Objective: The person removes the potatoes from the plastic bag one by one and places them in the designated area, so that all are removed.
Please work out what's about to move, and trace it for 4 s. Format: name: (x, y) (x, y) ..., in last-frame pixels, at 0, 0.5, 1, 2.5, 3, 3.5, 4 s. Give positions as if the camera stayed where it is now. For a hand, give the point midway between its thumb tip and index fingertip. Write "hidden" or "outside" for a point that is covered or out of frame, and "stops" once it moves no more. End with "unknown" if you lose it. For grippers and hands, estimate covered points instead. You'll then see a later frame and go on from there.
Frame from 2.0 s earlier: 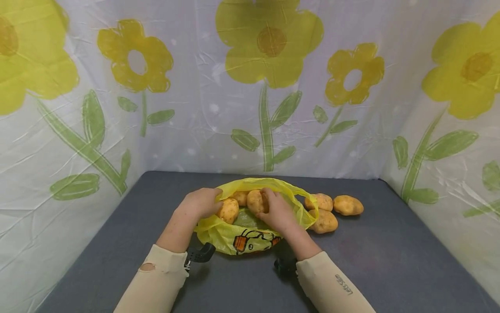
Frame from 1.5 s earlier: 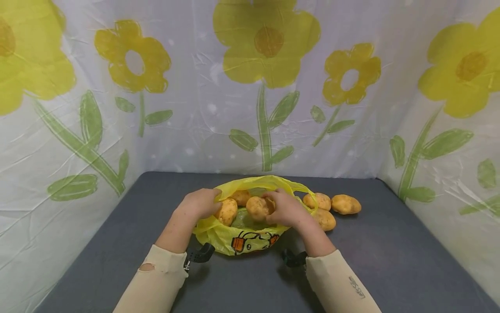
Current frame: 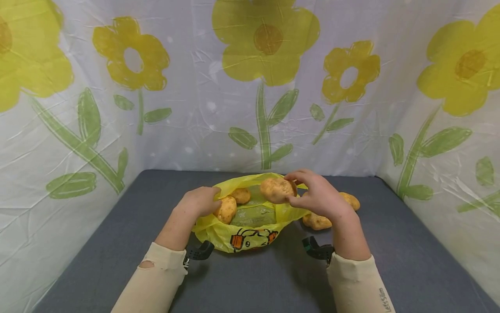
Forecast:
yellow-brown potato: (277, 190) (289, 185) (297, 182) (324, 183) (338, 192) (347, 202) (352, 213)
right hand: (281, 189) (292, 185) (302, 182) (328, 181) (341, 189) (352, 200) (356, 212)

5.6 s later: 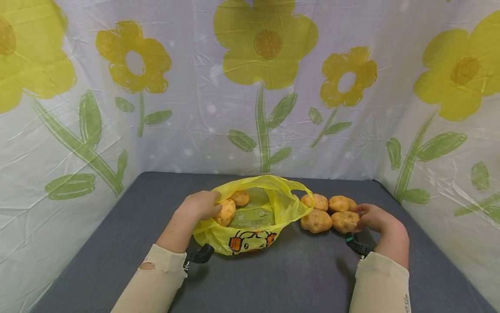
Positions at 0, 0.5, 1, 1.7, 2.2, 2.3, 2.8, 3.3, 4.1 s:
right hand: (350, 219) (350, 209) (321, 187) (287, 187) (262, 199) (256, 202) (244, 212) (232, 220) (232, 218)

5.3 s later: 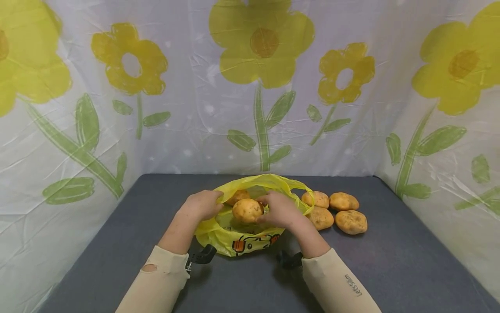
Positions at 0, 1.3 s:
yellow-brown potato: (248, 211) (306, 204)
right hand: (251, 212) (309, 206)

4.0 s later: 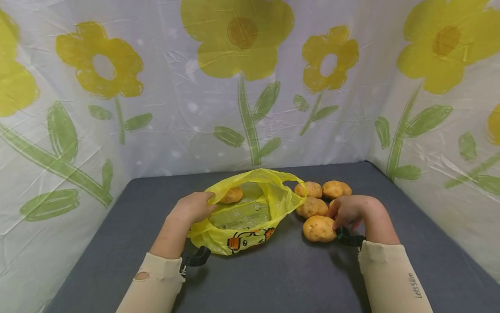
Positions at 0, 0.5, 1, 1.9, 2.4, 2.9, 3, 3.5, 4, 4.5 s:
yellow-brown potato: (230, 195) (230, 195) (230, 195) (228, 200) (233, 214) (229, 216) (229, 215) (246, 209) (291, 199) hidden
left hand: (212, 200) (212, 200) (204, 196) (202, 190) stops
right hand: (324, 223) (325, 212) (247, 195) (223, 200) (235, 207) (228, 213) (230, 212) (245, 210) (291, 199) unknown

